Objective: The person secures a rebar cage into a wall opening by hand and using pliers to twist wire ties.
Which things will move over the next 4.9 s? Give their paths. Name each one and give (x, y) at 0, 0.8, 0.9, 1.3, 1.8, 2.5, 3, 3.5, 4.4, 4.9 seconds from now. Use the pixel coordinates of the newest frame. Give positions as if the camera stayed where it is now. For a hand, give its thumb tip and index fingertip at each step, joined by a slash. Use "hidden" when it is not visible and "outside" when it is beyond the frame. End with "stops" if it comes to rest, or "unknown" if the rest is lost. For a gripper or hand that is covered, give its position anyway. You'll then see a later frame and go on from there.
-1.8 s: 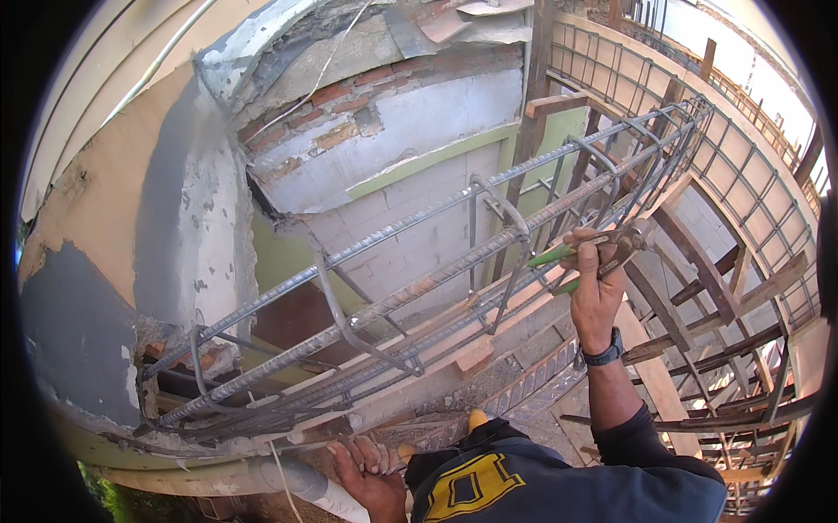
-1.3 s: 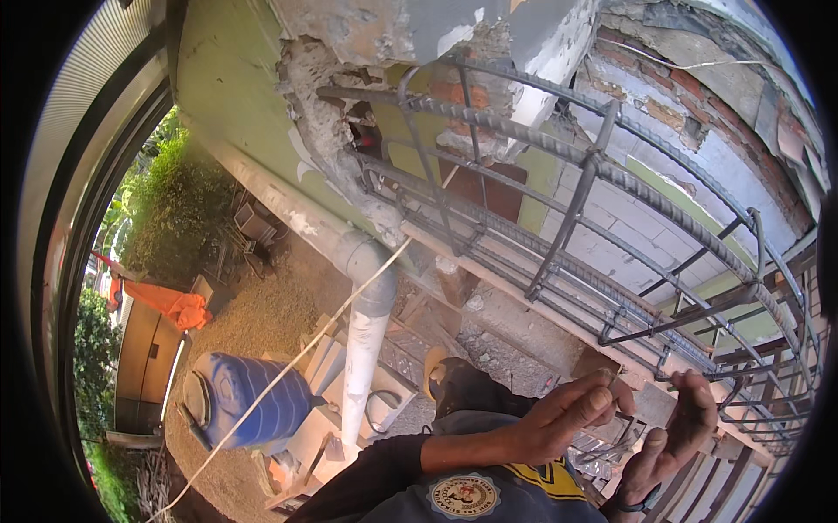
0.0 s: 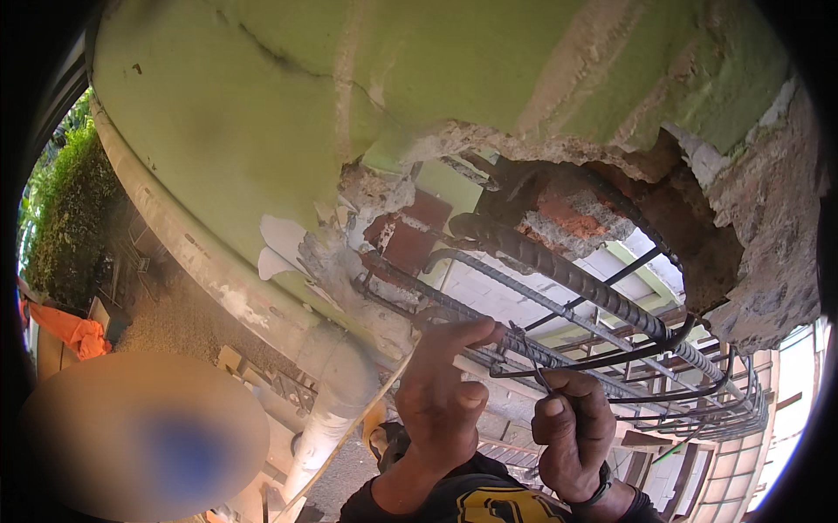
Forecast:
left hand: (486, 378)/(483, 334) (481, 251)/(472, 238) (482, 239)/(469, 251) (504, 211)/(483, 198) (502, 214)/(475, 197) (499, 242)/(477, 227) (460, 260)/(458, 235) (436, 236)/(450, 228) (455, 210)/(453, 207) (464, 217)/(463, 205)
right hand: (550, 406)/(546, 381) (554, 295)/(552, 293) (558, 288)/(549, 285) (564, 242)/(565, 232) (547, 242)/(554, 228) (527, 232)/(529, 223) (474, 269)/(525, 292) (512, 254)/(537, 281) (527, 251)/(531, 256) (532, 237)/(529, 235)

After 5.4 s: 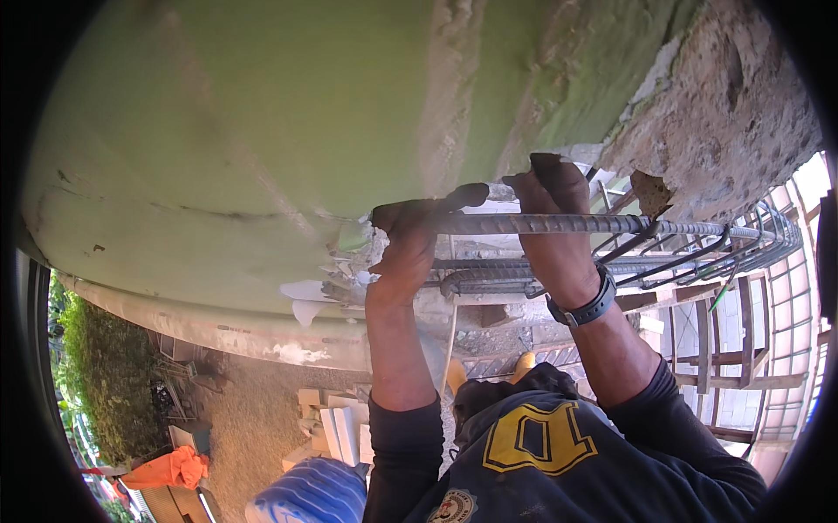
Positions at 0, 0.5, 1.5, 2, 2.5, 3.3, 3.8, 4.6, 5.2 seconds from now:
left hand: (450, 192)/(448, 176) (427, 169)/(437, 154) (421, 177)/(420, 172) (423, 191)/(427, 196) (435, 212)/(435, 172) (440, 235)/(432, 221) (428, 203)/(426, 202) (421, 210)/(411, 185) (416, 191)/(408, 166)
right hand: (505, 195)/(499, 173) (487, 185)/(492, 152) (503, 193)/(503, 184) (488, 188)/(478, 188) (486, 156)/(473, 167) (498, 213)/(502, 219) (507, 198)/(514, 202) (474, 208)/(471, 176) (462, 194)/(467, 178)

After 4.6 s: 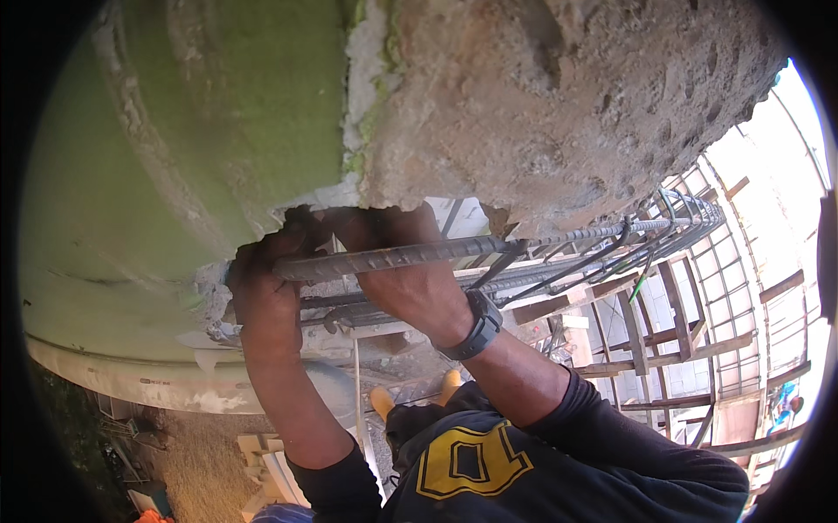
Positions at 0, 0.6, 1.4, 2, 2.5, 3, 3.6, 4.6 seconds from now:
thin tie wire: hidden hidden (351, 202) (315, 210) (316, 197) (331, 208) hidden hidden
left hand: (297, 248)/(288, 224) (287, 231)/(281, 205) (303, 222)/(298, 220) (273, 218)/(295, 204) (279, 213)/(298, 202) (293, 220)/(299, 219) (294, 245)/(291, 224) (282, 234)/(291, 220)
right hand: (345, 242)/(339, 210) (334, 229)/(338, 212) (380, 237)/(367, 211) (326, 245)/(322, 217) (323, 259)/(317, 236) (361, 235)/(352, 232) (339, 256)/(333, 220) (353, 236)/(356, 214)

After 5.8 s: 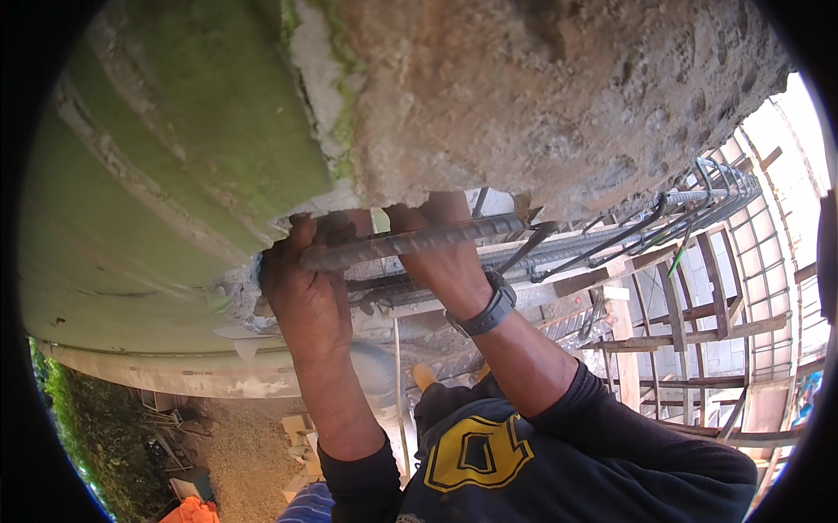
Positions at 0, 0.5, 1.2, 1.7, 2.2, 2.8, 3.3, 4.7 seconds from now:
left hand: (304, 218)/(310, 206) (331, 221)/(329, 210) (326, 228)/(316, 212) (330, 226)/(320, 210) (330, 224)/(322, 207) (328, 225)/(320, 211) (283, 245)/(305, 215) (314, 228)/(315, 204)
right hand: (381, 226)/(382, 202) (370, 207)/(362, 185) (357, 230)/(341, 216) (364, 226)/(346, 203) (387, 189)/(370, 159) (371, 186)/(351, 156) (371, 231)/(365, 201) (372, 222)/(379, 209)

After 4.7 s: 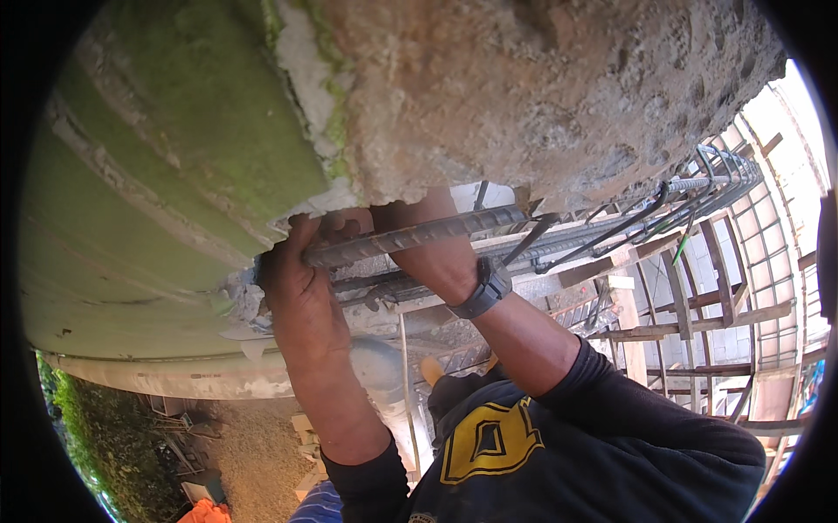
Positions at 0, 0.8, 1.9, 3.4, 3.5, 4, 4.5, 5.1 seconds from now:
thin tie wire: hidden (361, 215) hidden (357, 201) (358, 193) (361, 213) (364, 216) (351, 209)
left hand: (314, 227)/(315, 203) (321, 222)/(323, 217) (308, 216)/(329, 219) (314, 224)/(323, 209) (320, 216)/(327, 204) (318, 225)/(333, 225) (309, 232)/(323, 223) (311, 227)/(329, 231)
right hand: (374, 218)/(379, 205) (399, 229)/(390, 206) (349, 210)/(348, 211) (388, 202)/(387, 196) (387, 194)/(386, 195) (416, 214)/(395, 190) (386, 237)/(376, 228) (363, 215)/(340, 218)

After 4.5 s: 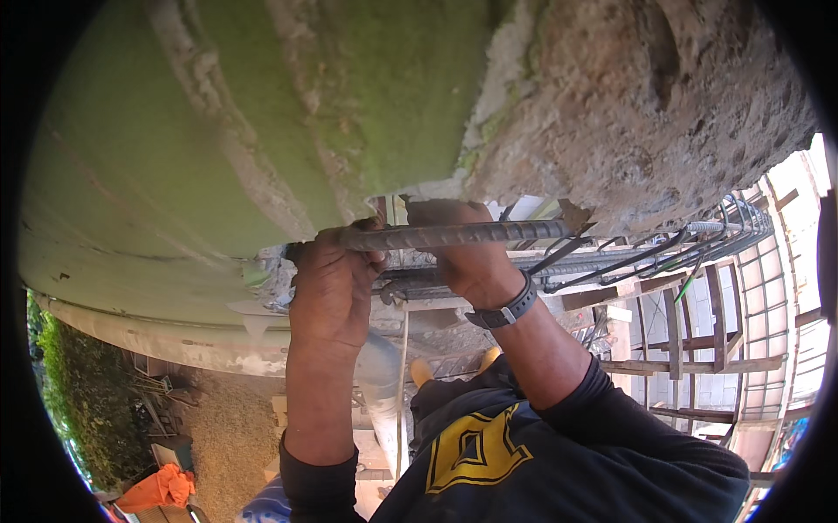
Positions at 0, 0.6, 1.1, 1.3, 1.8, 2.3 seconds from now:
thin tie wire: (394, 209) (383, 201) (374, 193) (369, 190) hidden hidden
left hand: (340, 216)/(355, 210) (342, 211)/(359, 218) (341, 211)/(358, 206) (355, 200)/(369, 192) (342, 199)/(352, 174) (306, 191)/(332, 164)
right hand: (410, 233)/(403, 223) (393, 208)/(369, 207) (392, 228)/(378, 198) (395, 205)/(381, 188) (389, 211)/(388, 184) (571, 237)/(555, 221)

